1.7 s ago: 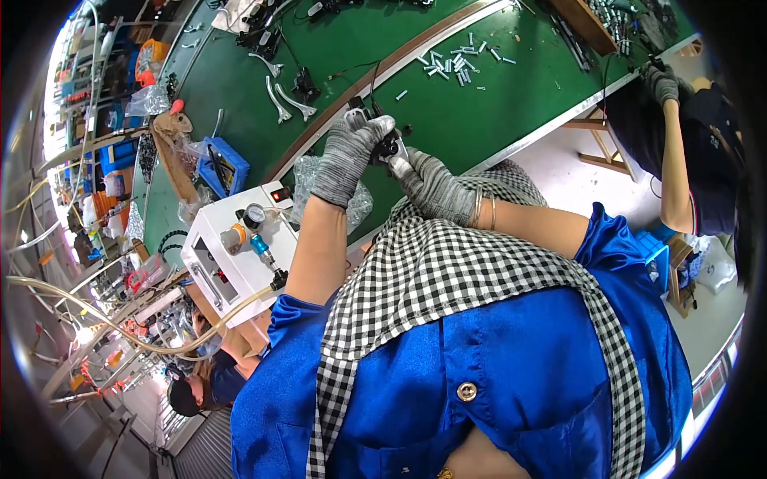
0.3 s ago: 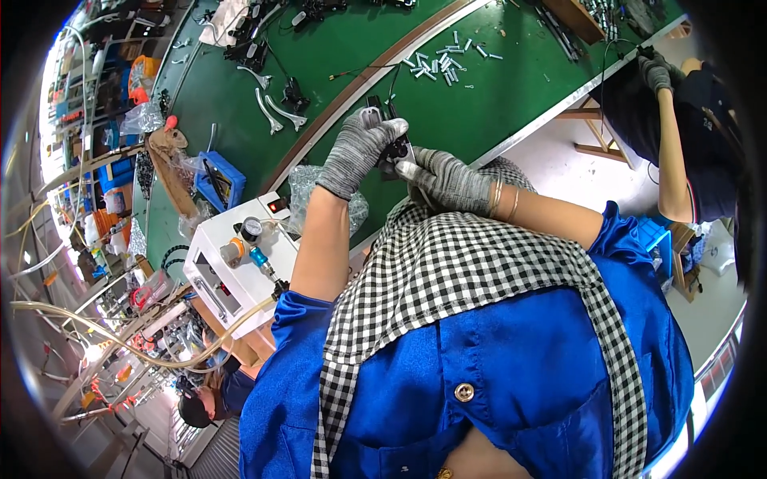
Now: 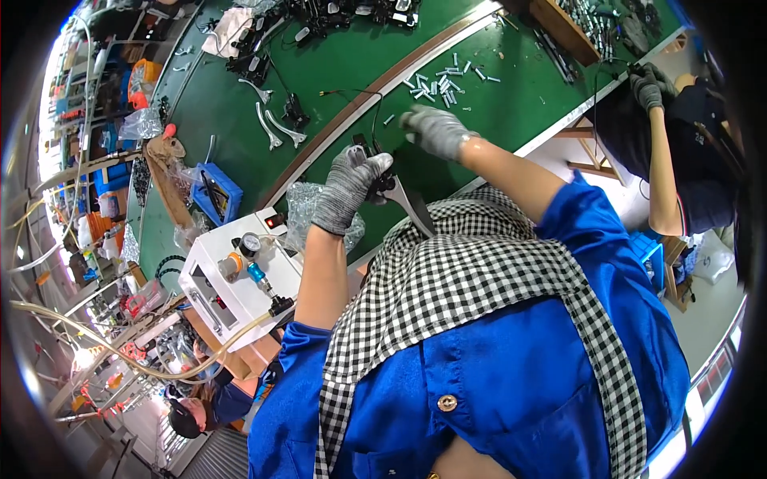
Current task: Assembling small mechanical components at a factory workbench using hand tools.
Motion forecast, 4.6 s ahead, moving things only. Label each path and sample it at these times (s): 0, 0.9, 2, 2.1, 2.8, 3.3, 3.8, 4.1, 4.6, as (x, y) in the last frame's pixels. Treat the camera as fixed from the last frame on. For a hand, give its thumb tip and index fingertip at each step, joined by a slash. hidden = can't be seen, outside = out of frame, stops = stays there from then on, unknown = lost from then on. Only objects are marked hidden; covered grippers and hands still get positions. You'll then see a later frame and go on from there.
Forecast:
black brake lever housing with cable: (376, 175) (387, 162) (389, 157) (389, 159) (355, 154) (386, 157) (414, 147) (407, 141) (407, 150)
silver brake lever blade: (409, 206) (411, 201) (415, 202) (414, 200) (383, 170) (412, 180) (434, 177) (427, 171) (426, 178)
small metal pivot pin: hidden (421, 164) (399, 170) (399, 170) hidden hidden hidden hidden hidden
left hand: (390, 156)/(383, 165) (397, 148)/(386, 160) (406, 151)/(393, 159) (405, 151)/(393, 158) (359, 132)/(353, 130) (376, 124)/(370, 123) (396, 119)/(385, 124) (407, 117)/(392, 119) (399, 124)/(385, 127)
right hand: (407, 131)/(409, 125) (435, 163)/(431, 149) (404, 176)/(415, 173) (405, 176)/(415, 171) (370, 151)/(368, 178) (398, 153)/(405, 172) (427, 128)/(417, 162) (423, 132)/(414, 167) (424, 137)/(414, 174)

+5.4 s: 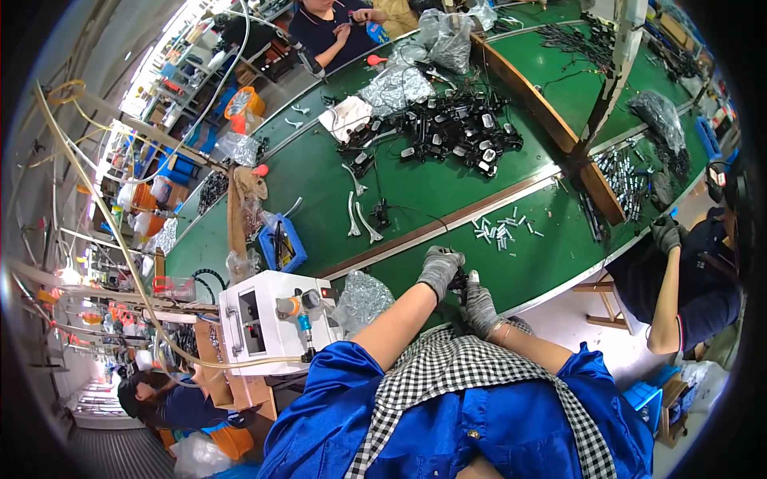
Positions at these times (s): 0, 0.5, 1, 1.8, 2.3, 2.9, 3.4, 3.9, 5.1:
black brake lever housing with cable: (457, 279) (455, 275) (454, 278) (418, 249) (377, 169) (358, 161) stops
silver brake lever blade: (465, 302) (467, 301) (467, 301) (449, 273) (396, 199) (381, 137) stops
black brake lever housing with cable: (381, 213) (381, 213) (381, 213) (381, 213) (381, 213) (381, 213) (404, 221) (442, 285) (423, 260)
silver brake lever blade: (366, 224) (366, 224) (366, 224) (366, 224) (366, 224) (366, 224) (366, 224) (366, 224) (452, 284)
left hand: (464, 258)/(453, 255) (459, 256)/(450, 250) (462, 256)/(452, 252) (425, 226)/(421, 226) (404, 203)/(409, 206) (344, 170)/(330, 177) (412, 215)/(395, 215) (442, 275)/(431, 277) (415, 238)/(421, 241)
right hand: (465, 283)/(461, 296) (464, 282)/(462, 291) (462, 300)/(472, 272) (454, 285)/(456, 287) (449, 267)/(451, 258) (460, 290)/(463, 289) (464, 287)/(467, 287) (383, 227)/(379, 223) (448, 285)/(445, 294)

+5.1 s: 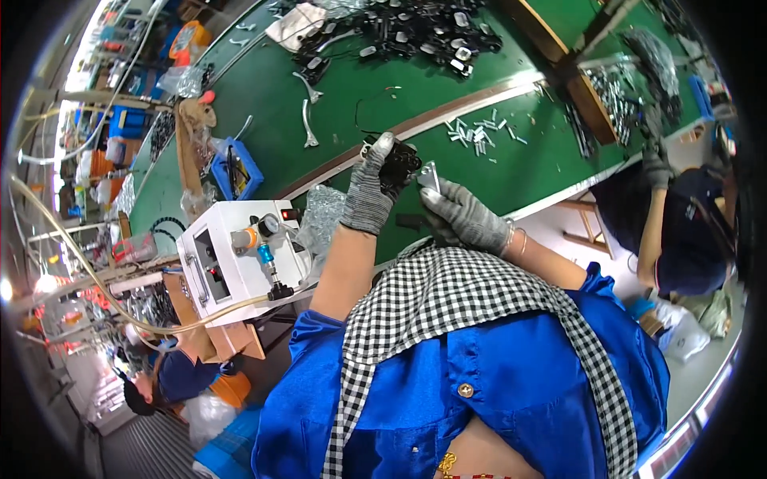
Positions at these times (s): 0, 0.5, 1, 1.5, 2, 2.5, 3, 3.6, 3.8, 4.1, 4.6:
black brake lever housing with cable: (397, 164) (402, 178) (407, 186) (404, 183) (406, 185) (406, 183) (415, 186) stops
silver brake lever blade: (433, 192) (426, 203) (415, 214) (418, 212) (417, 215) (416, 213) (427, 222) (432, 221) stops
left hand: (385, 138)/(392, 142) (408, 155)/(407, 158) (399, 159)/(401, 162) (413, 166)/(412, 167) (415, 175)/(418, 178) (414, 174)/(417, 178) (426, 178)/(429, 182) (431, 176)/(428, 181) stops
right hand: (428, 193)/(425, 204) (420, 201)/(420, 217) (411, 208)/(417, 221) (410, 209)/(414, 220) (410, 210)/(410, 224) (409, 211)/(410, 223) (418, 221)/(418, 237) (423, 218)/(419, 232) (447, 200)/(441, 208) (491, 151)/(493, 145) (493, 139)/(488, 135)

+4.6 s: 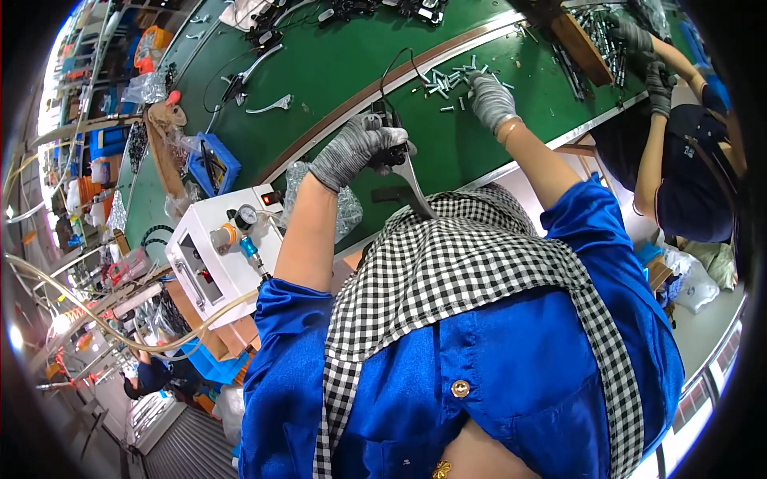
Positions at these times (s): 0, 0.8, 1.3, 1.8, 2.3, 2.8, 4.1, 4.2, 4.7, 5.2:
small metal pivot pin: hidden (428, 160) hidden hidden hidden hidden (407, 157) (405, 156) (396, 157) hidden
right hand: (472, 87)/(466, 83) (436, 168)/(435, 157) (426, 187)/(422, 176) (425, 185)/(423, 177) (406, 178)/(393, 182) (406, 177)/(396, 184) (422, 161)/(421, 149) (418, 160)/(418, 149) (408, 160)/(416, 153) (402, 158)/(411, 160)

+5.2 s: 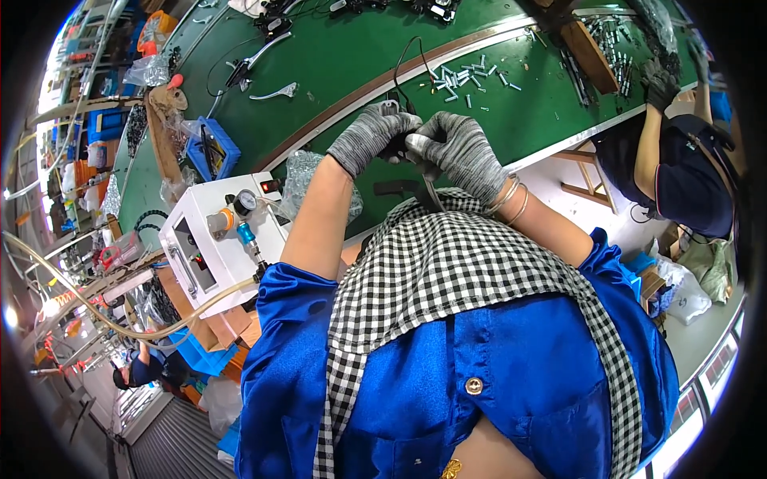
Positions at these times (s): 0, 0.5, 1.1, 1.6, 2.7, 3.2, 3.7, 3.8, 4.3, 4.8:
silver brake lever blade: (429, 183) (430, 189) (430, 186) (424, 173) (419, 168) (417, 166) (426, 179) (427, 178) (428, 177) (423, 170)
small metal pivot pin: hidden hidden hidden (431, 131) (399, 183) (400, 183) (419, 147) (417, 145) (410, 137) hidden
right hand: (412, 147)/(421, 149) (416, 143)/(425, 145) (418, 144)/(428, 144) (440, 121)/(443, 130) (410, 190)/(416, 184) (411, 191)/(418, 186) (431, 154)/(437, 150) (426, 151)/(431, 149) (418, 141)/(425, 144) (419, 144)/(415, 178)

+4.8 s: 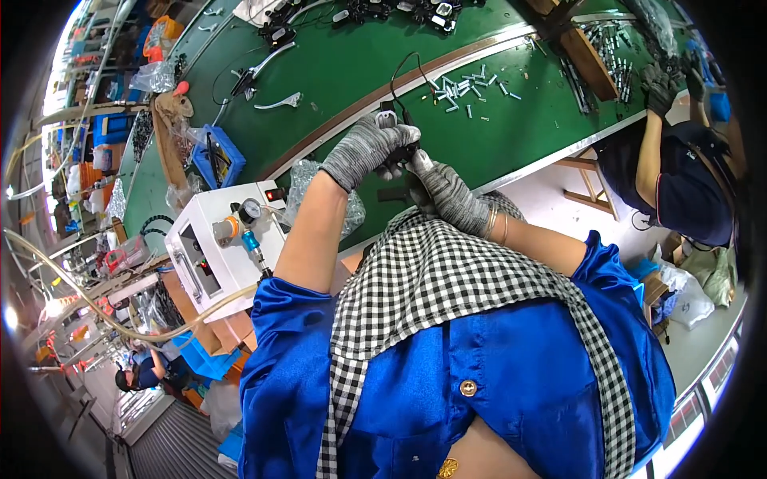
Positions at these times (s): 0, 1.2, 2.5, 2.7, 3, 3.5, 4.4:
black brake lever housing with cable: (399, 146) (408, 126) (409, 129) (413, 135) (400, 135) (403, 135) (401, 143)
silver brake lever blade: (421, 182) (432, 148) (426, 158) (432, 164) (420, 164) (423, 165) (418, 169)
left hand: (417, 133)/(410, 145) (402, 95)/(396, 95) (408, 101)/(399, 98) (407, 109)/(398, 108) (401, 111)/(394, 110) (396, 115)/(385, 106) (401, 121)/(397, 120)
right hand: (416, 157)/(413, 190) (424, 134)/(426, 143) (425, 120)/(415, 153) (434, 122)/(414, 150) (413, 135)/(413, 164) (419, 131)/(416, 164) (416, 134)/(419, 167)

